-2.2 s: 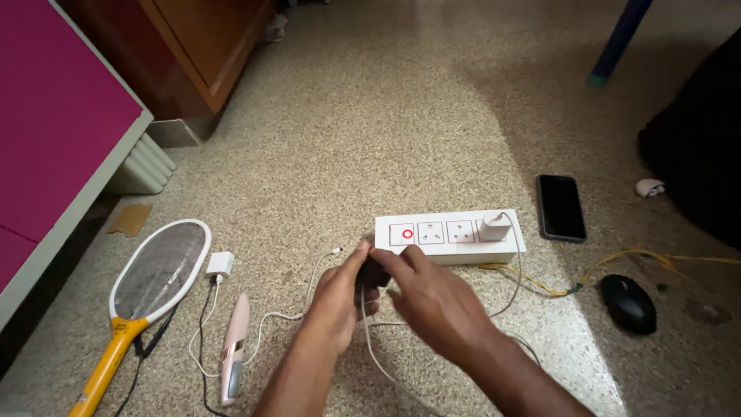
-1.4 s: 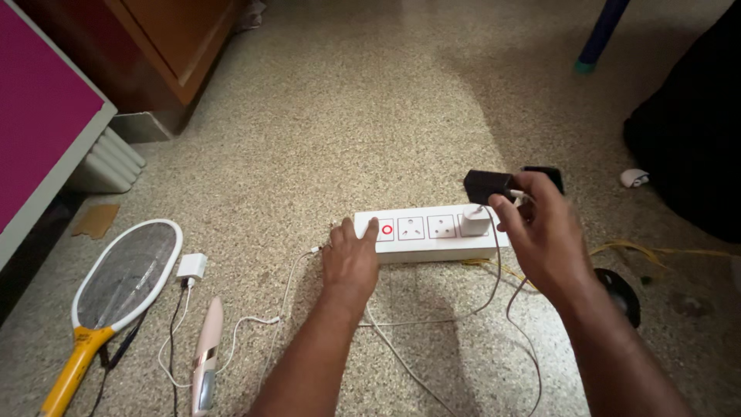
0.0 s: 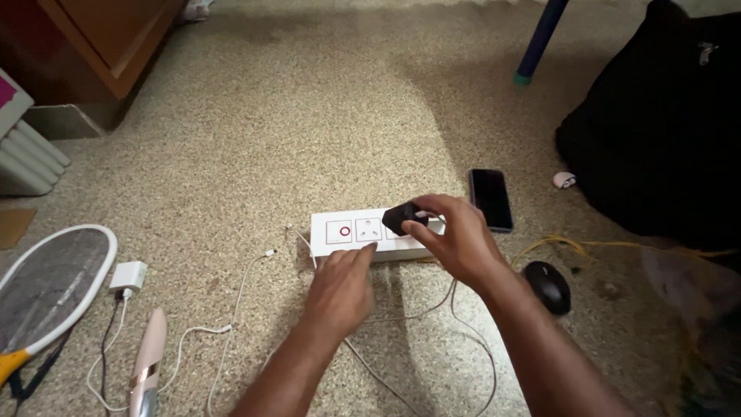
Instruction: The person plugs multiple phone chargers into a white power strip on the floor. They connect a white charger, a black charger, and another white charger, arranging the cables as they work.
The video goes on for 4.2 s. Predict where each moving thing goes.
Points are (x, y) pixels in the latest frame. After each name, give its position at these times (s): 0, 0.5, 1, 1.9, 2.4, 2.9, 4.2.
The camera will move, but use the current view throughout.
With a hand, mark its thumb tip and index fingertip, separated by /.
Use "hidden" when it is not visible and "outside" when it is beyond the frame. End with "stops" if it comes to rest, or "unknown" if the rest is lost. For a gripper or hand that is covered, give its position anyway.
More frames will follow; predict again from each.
long white charging cable: (491, 359) (494, 368) (493, 366) (502, 371) (504, 361) (414, 276) (402, 310)
long white charging cable: (405, 317) (405, 317) (405, 317) (405, 317) (405, 317) (405, 317) (582, 164)
left hand: (359, 278)/(367, 248) (360, 280)/(358, 239) (366, 274)/(363, 239) (371, 273)/(391, 206) (361, 280)/(355, 228) (422, 284)/(432, 314) (385, 247)/(406, 251)
right hand: (406, 229)/(414, 204) (400, 236)/(401, 221) (403, 230)/(405, 219) (415, 221)/(412, 214) (432, 236)/(440, 208) (420, 303)/(415, 313) (556, 222)/(576, 175)

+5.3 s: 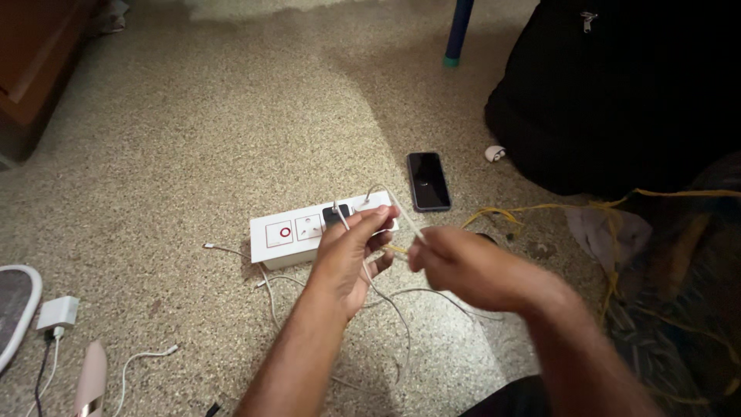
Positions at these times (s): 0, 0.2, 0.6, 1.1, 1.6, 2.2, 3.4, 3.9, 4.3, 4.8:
long white charging cable: (394, 307) (406, 308) (395, 304) (404, 309) (379, 316) (383, 345) (376, 243) (424, 220) (425, 308) (425, 308)
long white charging cable: (411, 226) (398, 231) (487, 201) (469, 265) (491, 292) (447, 321) (384, 237) (459, 204) (455, 216) (455, 216)
left hand: (386, 213)/(398, 219) (408, 221)/(417, 235) (342, 206)/(366, 220) (338, 217)/(372, 229) (321, 212)/(351, 213) (278, 239)/(306, 263) (328, 213)/(358, 229) (305, 218)/(320, 230) (144, 284)/(122, 283) (87, 316)/(45, 317)
right hand: (412, 254)/(418, 272) (406, 264)/(407, 266) (546, 173)/(545, 163) (544, 184)/(565, 172) (356, 303)/(366, 291) (408, 224)/(414, 212) (393, 247)/(398, 246) (508, 229)/(517, 205) (407, 285)/(411, 246) (343, 318)/(346, 296)

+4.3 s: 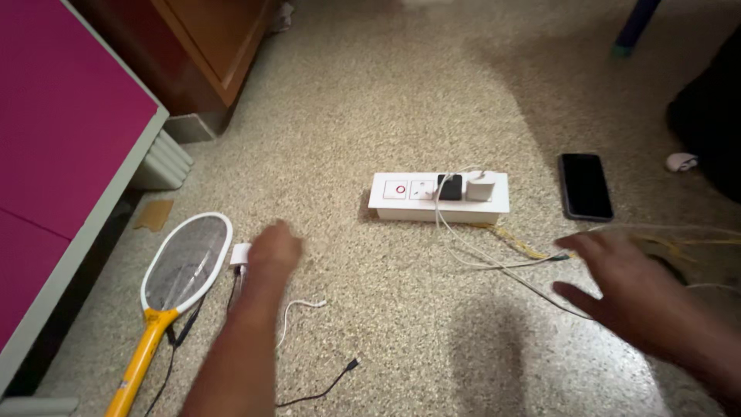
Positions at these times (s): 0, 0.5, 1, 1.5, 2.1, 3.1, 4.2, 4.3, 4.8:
white power strip: (438, 196) (438, 196) (438, 196) (438, 196) (438, 196) (438, 196) (446, 201) (448, 205) (452, 213)
white dual-port USB charger: (241, 255) (251, 254) (224, 178) (204, 180) (225, 188) (342, 213) (378, 207) (378, 212) (373, 222)
pink handheld device: (271, 307) (271, 307) (273, 325) (353, 286) (382, 238) (336, 260) stops
black USB cable: (307, 398) (307, 398) (254, 290) (344, 265) (293, 310) (413, 300) (432, 299) (433, 304) (437, 318)
short white USB cable: (286, 319) (286, 319) (262, 317) (329, 228) (307, 297) (389, 327) (360, 312) (357, 316) (379, 341)
left hand: (305, 240)/(289, 236) (260, 257)/(235, 251) (242, 182)/(214, 176) (179, 151)/(199, 168) (182, 165)/(234, 178) (331, 193)/(348, 207) (384, 198)/(388, 213) (382, 200)/(386, 216) (374, 207)/(383, 228)
right hand: (558, 291)/(566, 251) (480, 308)/(483, 288) (400, 291)/(402, 273) (403, 290)/(402, 274) (411, 266)/(404, 248) (418, 240)/(413, 230) (514, 224)/(513, 212) (519, 225)/(518, 214) (532, 205)/(534, 193)

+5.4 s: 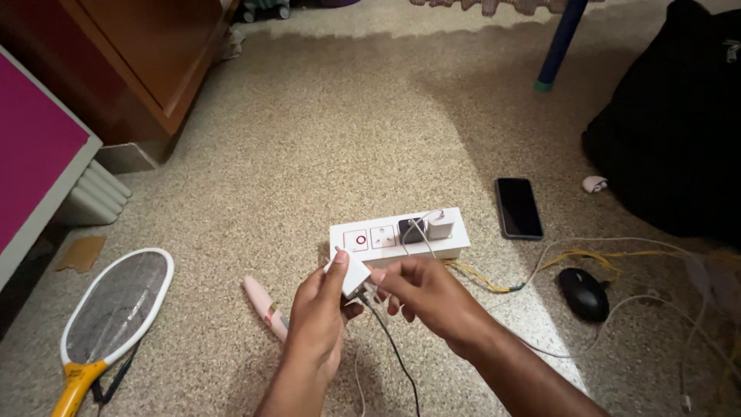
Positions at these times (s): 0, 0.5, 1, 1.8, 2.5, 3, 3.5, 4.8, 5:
white dual-port USB charger: (351, 273) (325, 259) (323, 264) (261, 253) (284, 264) (301, 269) (307, 271) (350, 285) (366, 288)
black USB cable: (399, 359) (392, 352) (394, 349) (454, 396) (467, 268) (493, 291) (478, 305) (519, 348) (519, 343)
short white USB cable: (359, 388) (365, 377) (374, 368) (390, 339) stops
left hand: (338, 256)/(358, 267) (313, 245)/(331, 260) (314, 250)/(331, 261) (243, 241)/(264, 250) (268, 249)/(287, 253) (291, 252)/(300, 258) (293, 254)/(313, 263) (339, 272)/(360, 280) (358, 274)/(374, 284)
right hand: (372, 280)/(374, 297) (367, 291)/(371, 306) (379, 289)/(383, 284) (376, 276)/(365, 307) (385, 325)/(383, 328) (400, 358)/(398, 352) (372, 393)/(370, 376) (401, 278)/(390, 273) (400, 269)/(394, 260)

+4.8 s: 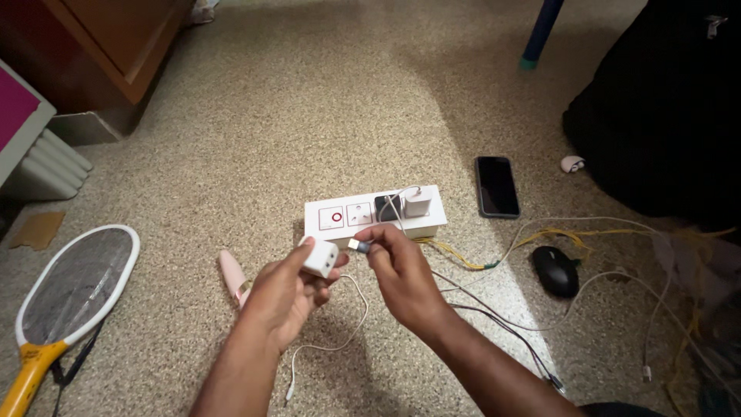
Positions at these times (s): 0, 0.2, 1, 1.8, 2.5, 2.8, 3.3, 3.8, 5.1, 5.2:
white dual-port USB charger: (320, 257) (335, 259) (332, 258) (331, 260) (274, 240) (275, 240) (287, 241) (312, 243) (324, 253) (324, 253)
black USB cable: (486, 315) (486, 310) (485, 308) (487, 313) (400, 271) (403, 274) (412, 271) (446, 294) (459, 297) (460, 297)
short white USB cable: (353, 334) (353, 334) (353, 334) (353, 334) (378, 307) (381, 292) (444, 299) (421, 282) stops
left hand: (307, 243)/(330, 252) (327, 245)/(344, 255) (322, 244)/(334, 258) (332, 253)/(335, 264) (263, 231)/(238, 248) (263, 232)/(243, 247) (272, 237)/(225, 264) (298, 231)/(315, 248) (319, 243)/(311, 245) (320, 243)/(312, 245)
right hand: (370, 249)/(360, 245) (369, 240)/(363, 230) (354, 270)/(353, 257) (351, 274)/(369, 268) (314, 400)/(314, 386) (378, 389)/(390, 378) (355, 331)/(342, 315) (330, 280)/(327, 266) (352, 278)/(352, 275) (353, 277)/(353, 275)

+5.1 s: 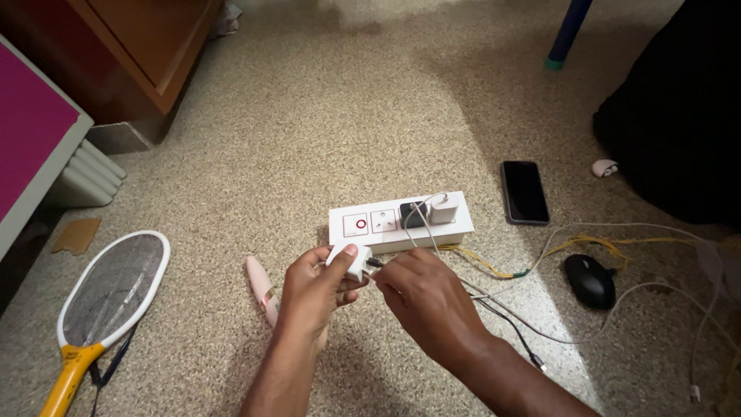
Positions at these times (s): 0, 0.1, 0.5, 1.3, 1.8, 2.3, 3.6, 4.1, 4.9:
white dual-port USB charger: (353, 261) (354, 261) (354, 259) (352, 257) (354, 253) (357, 255) (364, 266) (369, 267) (362, 266)
short white USB cable: (475, 298) (475, 298) (478, 297) (477, 300) (435, 384) (419, 382) (418, 384) (415, 366) (411, 378)
left hand: (350, 251)/(341, 252) (351, 251)/(342, 253) (352, 252)/(346, 254) (344, 247)/(349, 253) (343, 243)/(350, 250) (345, 243)/(350, 247) (352, 252)/(356, 268) (356, 255)/(366, 271) (350, 251)/(356, 264)
right hand: (384, 287)/(383, 284) (384, 286)/(384, 284) (390, 291)/(384, 281) (380, 283)/(374, 275) (381, 269)/(380, 266) (377, 271)/(378, 267) (374, 298)/(377, 274) (376, 285)/(387, 263) (372, 299)/(375, 285)

